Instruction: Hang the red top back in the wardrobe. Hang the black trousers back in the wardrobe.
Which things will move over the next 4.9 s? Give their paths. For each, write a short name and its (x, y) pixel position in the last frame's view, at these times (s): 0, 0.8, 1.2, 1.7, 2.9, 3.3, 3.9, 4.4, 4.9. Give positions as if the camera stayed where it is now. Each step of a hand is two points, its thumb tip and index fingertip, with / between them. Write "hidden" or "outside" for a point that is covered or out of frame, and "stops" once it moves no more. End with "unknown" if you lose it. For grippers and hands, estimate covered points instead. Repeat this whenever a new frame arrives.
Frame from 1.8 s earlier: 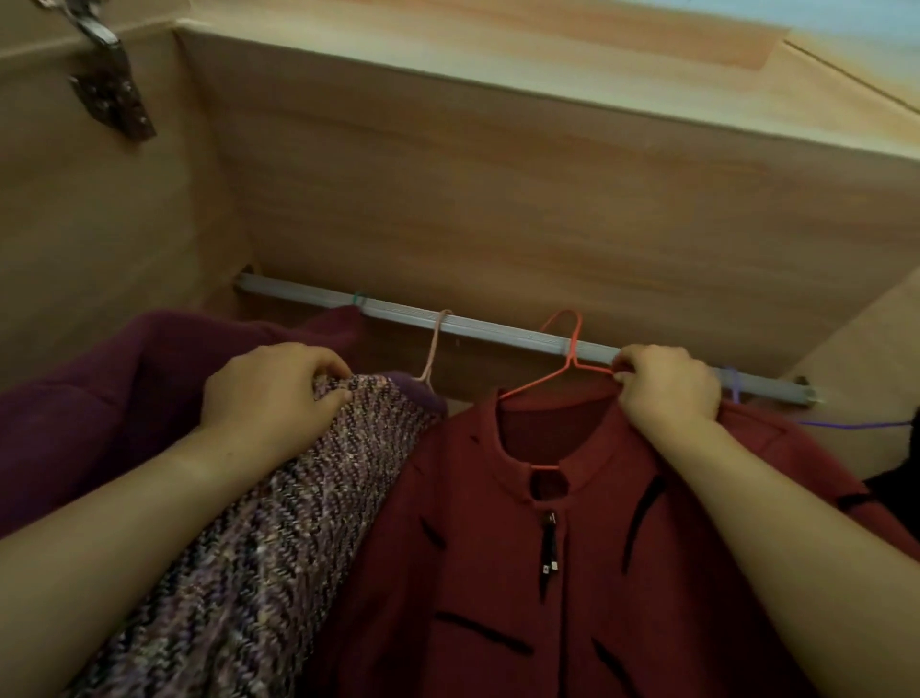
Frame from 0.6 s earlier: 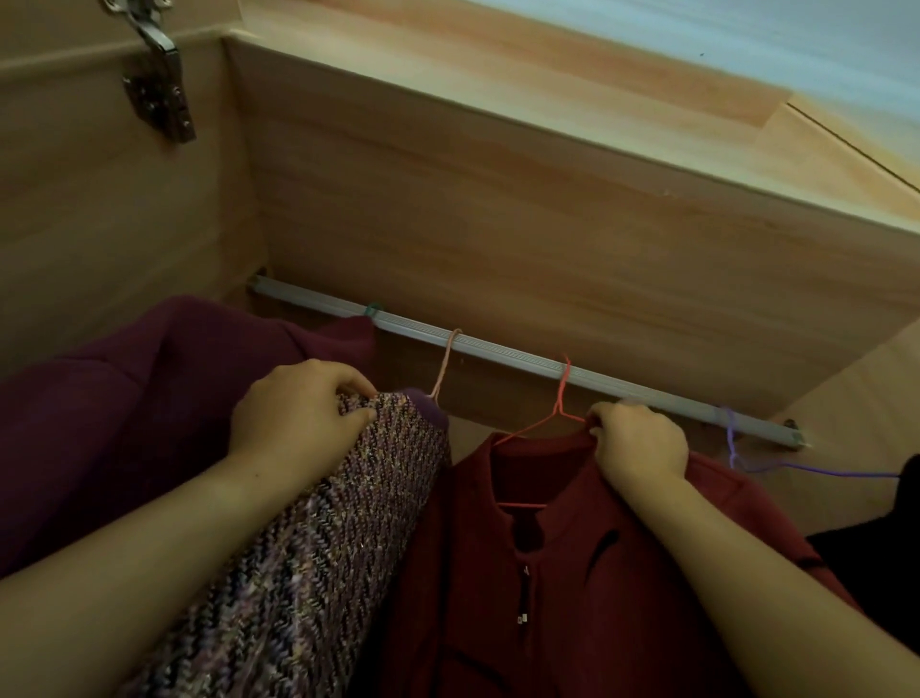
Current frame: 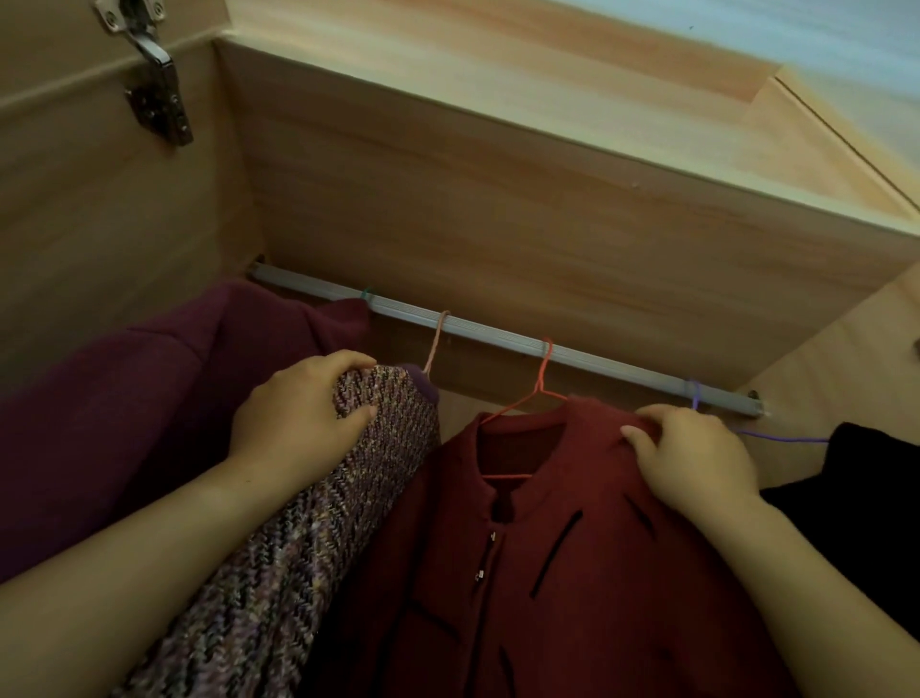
red top with black marks on hanger: (553, 576) outside outside outside stops
multicoloured tweed garment: (295, 554) outside outside hidden hidden hidden hidden hidden hidden
left hand: (381, 397)/(379, 351) (398, 546)/(360, 433) outside unknown
right hand: (624, 418)/(632, 408) (533, 610)/(609, 518) outside unknown

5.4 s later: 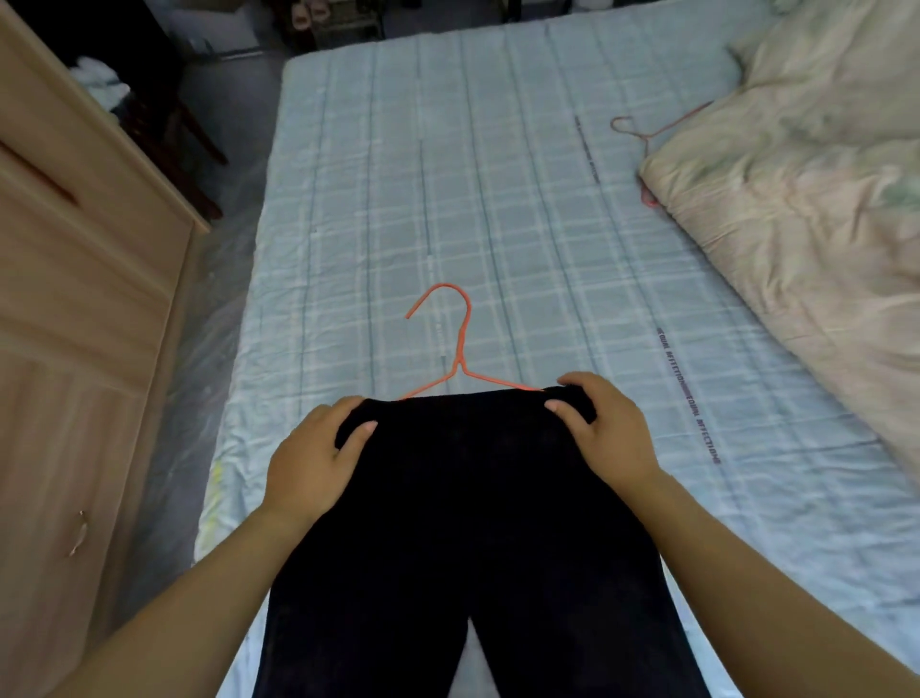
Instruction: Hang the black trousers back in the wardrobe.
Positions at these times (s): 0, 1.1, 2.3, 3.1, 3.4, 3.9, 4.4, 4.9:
black trousers on orange hanger: (467, 561) outside hidden hidden hidden hidden hidden hidden

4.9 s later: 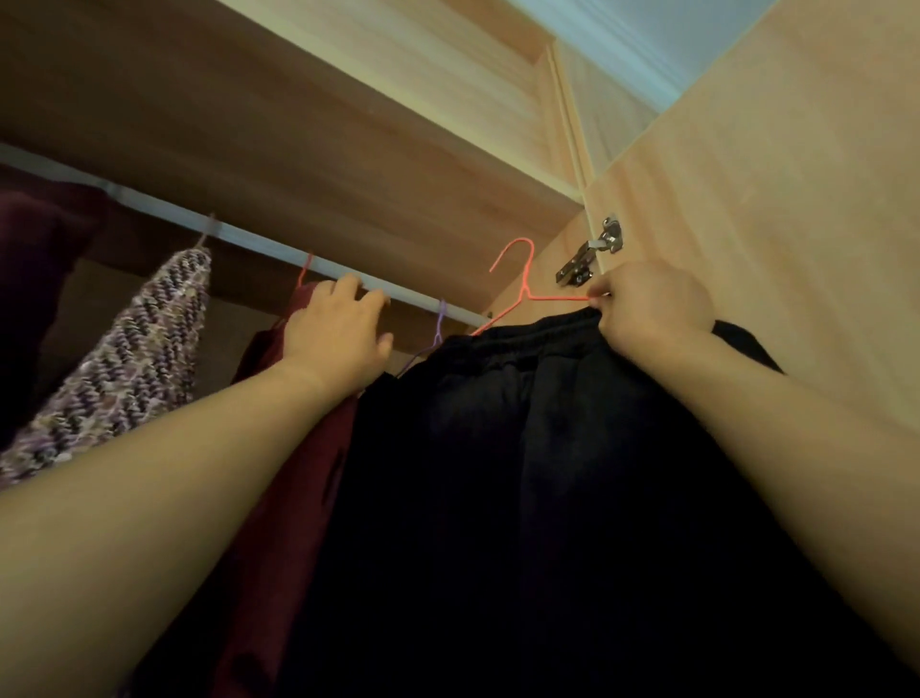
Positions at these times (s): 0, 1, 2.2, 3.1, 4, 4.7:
red top with black marks on hanger: (295, 496) (310, 454) (303, 465) (303, 464) (289, 474) (305, 697)
black trousers on orange hanger: (532, 533) (449, 463) (443, 460) (451, 451) (438, 468) outside
left hand: (395, 332)/(385, 294) (375, 343)/(373, 341) (362, 370)/(365, 360) (357, 364)/(360, 356) (352, 357)/(357, 337) (406, 540)/(391, 456)
right hand: (605, 297)/(593, 292) (465, 316)/(455, 313) (442, 347)/(445, 323) (467, 322)/(469, 307) (447, 328)/(448, 311) (494, 576)/(535, 502)

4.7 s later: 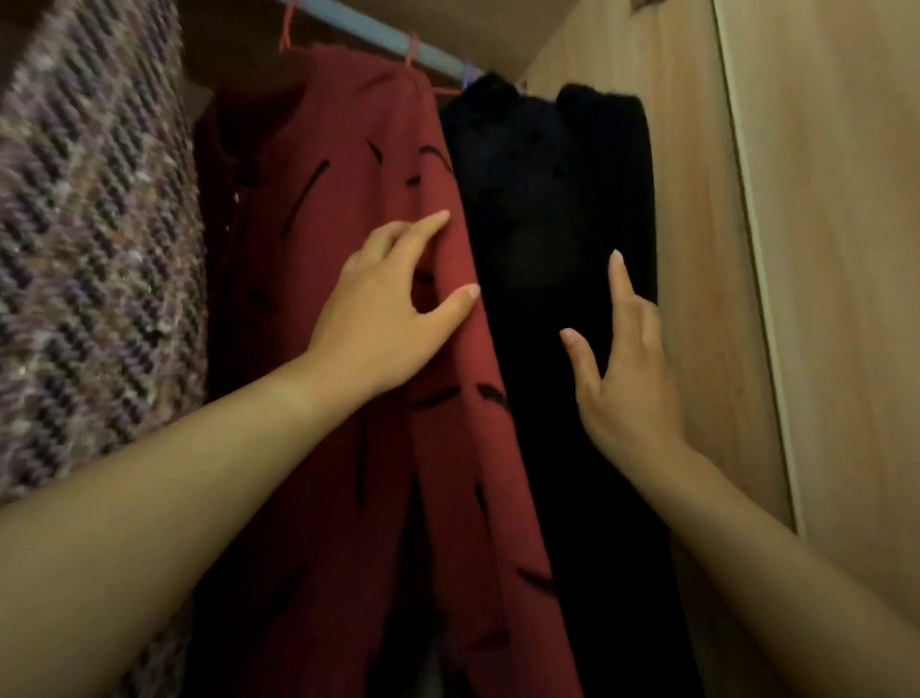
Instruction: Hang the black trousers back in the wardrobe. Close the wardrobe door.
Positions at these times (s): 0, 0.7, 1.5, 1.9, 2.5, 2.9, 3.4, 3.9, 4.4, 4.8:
red top with black marks on hanger: (388, 432) (373, 506) hidden hidden hidden hidden hidden hidden hidden hidden
left hand: (475, 287)/(443, 210) outside/(466, 669) unknown
right hand: (567, 328)/(618, 249) outside unknown

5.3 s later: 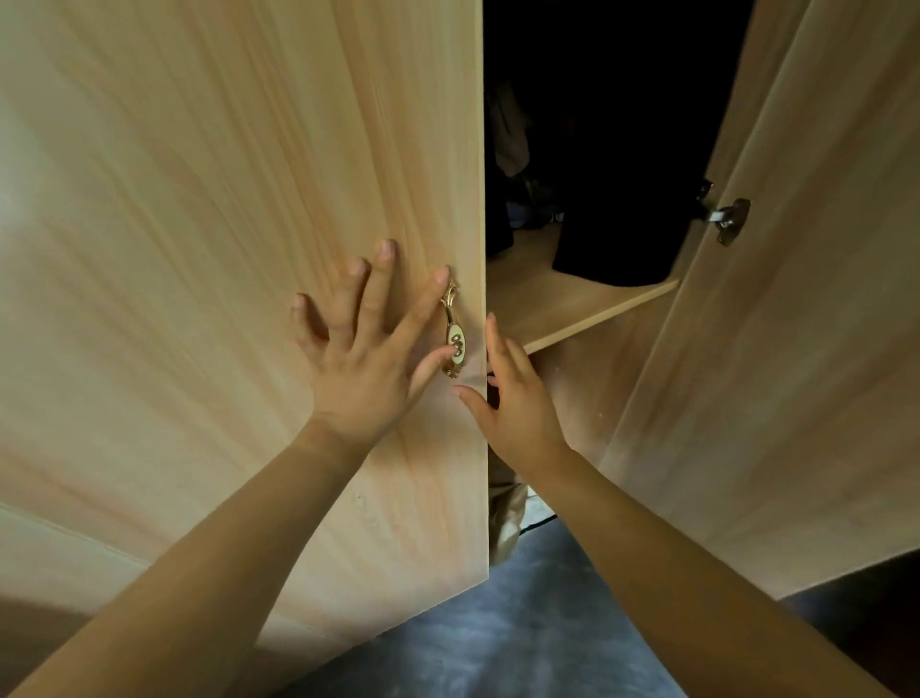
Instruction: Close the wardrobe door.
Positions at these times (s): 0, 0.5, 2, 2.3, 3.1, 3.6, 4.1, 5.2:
left-hinged wooden wardrobe door: (259, 273) (253, 252) (690, 547) stops
right-hinged wooden wardrobe door: (798, 331) (798, 331) (798, 331) (798, 331) (856, 321) (704, 256) (639, 201) (566, 178)
left hand: (450, 338)/(432, 269) (441, 317)/(423, 251) outside outside outside (706, 483)/(690, 446) (550, 414)/(531, 321) (469, 302)/(462, 235)
right hand: (452, 381)/(493, 313) (433, 366)/(476, 301) outside outside outside (785, 391)/(787, 292) (604, 331)/(608, 247) (529, 273)/(534, 216)

